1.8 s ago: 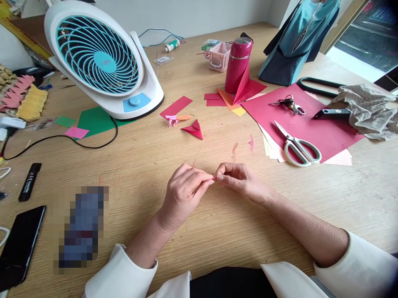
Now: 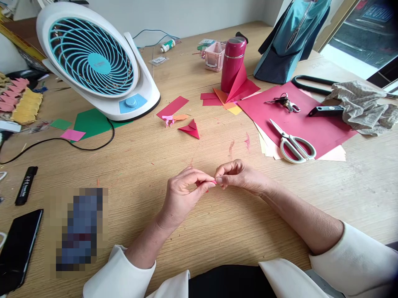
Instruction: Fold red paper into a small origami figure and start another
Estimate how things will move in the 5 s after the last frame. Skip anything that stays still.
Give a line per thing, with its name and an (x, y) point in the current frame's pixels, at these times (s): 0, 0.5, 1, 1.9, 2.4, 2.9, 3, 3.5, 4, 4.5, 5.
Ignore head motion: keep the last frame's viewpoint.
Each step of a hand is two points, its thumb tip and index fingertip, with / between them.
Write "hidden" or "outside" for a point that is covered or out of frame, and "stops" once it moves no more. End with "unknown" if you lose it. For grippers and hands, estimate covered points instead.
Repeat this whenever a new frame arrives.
left hand: (214, 183)/(215, 185) (213, 181)/(213, 184) (212, 180)/(211, 184) (208, 178)/(209, 180) (210, 178)/(210, 181) (209, 178)/(209, 182) (209, 179)/(209, 183) (209, 179)/(208, 184) (206, 178)/(205, 183) (209, 178)/(207, 183) (209, 179)/(207, 186)
right hand: (214, 184)/(216, 186) (215, 183)/(215, 186) (212, 181)/(216, 186) (208, 180)/(214, 183) (209, 177)/(214, 181) (210, 175)/(215, 183) (210, 175)/(216, 183) (212, 180)/(217, 182) (217, 178)/(212, 180) stops

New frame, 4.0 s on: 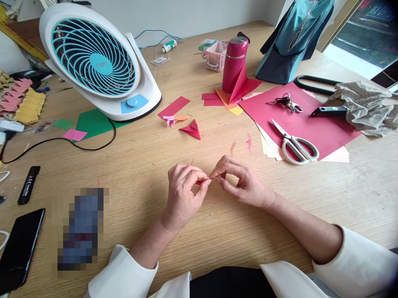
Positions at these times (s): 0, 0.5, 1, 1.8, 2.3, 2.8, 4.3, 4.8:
left hand: (207, 179)/(206, 184) (210, 179)/(208, 184) (210, 180)/(208, 187) (210, 176)/(209, 181) (205, 173)/(208, 174) (209, 180)/(217, 179) (210, 177)/(211, 176) (210, 177)/(210, 180)
right hand: (218, 179)/(213, 181) (217, 179)/(212, 181) (216, 181)/(211, 183) (209, 186)/(208, 180) (209, 184)/(209, 170) (214, 176)/(210, 167) (205, 184)/(210, 183) (207, 185)/(213, 183)

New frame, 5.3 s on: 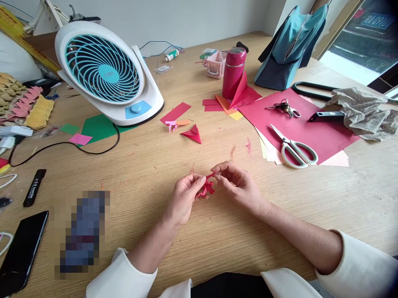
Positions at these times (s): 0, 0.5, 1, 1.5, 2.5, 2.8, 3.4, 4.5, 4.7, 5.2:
left hand: (211, 177)/(206, 183) (212, 179)/(208, 185) (215, 183)/(212, 187) (215, 183)/(212, 186) (213, 185)/(212, 186) (213, 185)/(210, 183) (214, 186)/(213, 187) stops
right hand: (216, 176)/(213, 175) (215, 182)/(213, 183) (217, 183)/(214, 186) (218, 184)/(217, 188) (213, 179)/(218, 189) (212, 181)/(219, 191) (211, 184)/(218, 190) (211, 187)/(216, 190) stops

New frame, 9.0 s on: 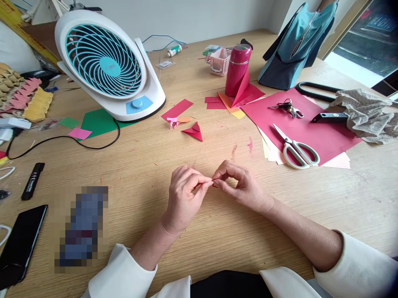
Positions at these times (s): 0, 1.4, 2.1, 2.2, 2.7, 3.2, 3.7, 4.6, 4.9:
left hand: (211, 180)/(209, 185) (211, 177)/(212, 178) (214, 179)/(211, 180) (209, 174)/(209, 170) (207, 177)/(213, 175) (203, 172)/(211, 172) (216, 186)/(215, 188) (211, 177)/(211, 179) (213, 178)/(212, 181)
right hand: (216, 181)/(215, 183) (209, 187)/(211, 189) (211, 192)/(215, 192) (211, 186)/(216, 187) (219, 176)/(217, 179) (222, 177)/(221, 180) (219, 183)/(220, 191) (214, 177)/(214, 180) (217, 176)/(216, 181)

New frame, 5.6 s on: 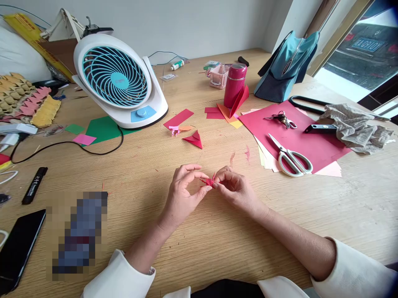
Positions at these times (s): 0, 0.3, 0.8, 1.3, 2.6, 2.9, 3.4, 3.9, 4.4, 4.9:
small red origami figure: (210, 182) (207, 185) (204, 185) (201, 182) (207, 187) (207, 186) (174, 171) (170, 174) stops
folded red paper triangle: (195, 140) (195, 140) (195, 140) (195, 140) (195, 140) (195, 140) (195, 140) (195, 140) (194, 140) (212, 169)
left hand: (209, 184)/(207, 181) (209, 187)/(209, 188) (209, 186)/(208, 190) (204, 181)/(202, 186) (207, 187)/(205, 169) (206, 187)/(207, 174) (182, 172)/(183, 170) (167, 165)/(173, 164) (164, 169)/(167, 166) (187, 171)/(197, 175)
right hand: (213, 183)/(214, 187) (211, 187)/(212, 191) (210, 188)/(212, 179) (214, 180)/(214, 171) (210, 190)/(210, 176) (211, 190)/(210, 175) (213, 177)/(213, 167) (212, 181)/(210, 173) (200, 140)/(195, 136) (223, 170)/(212, 172)

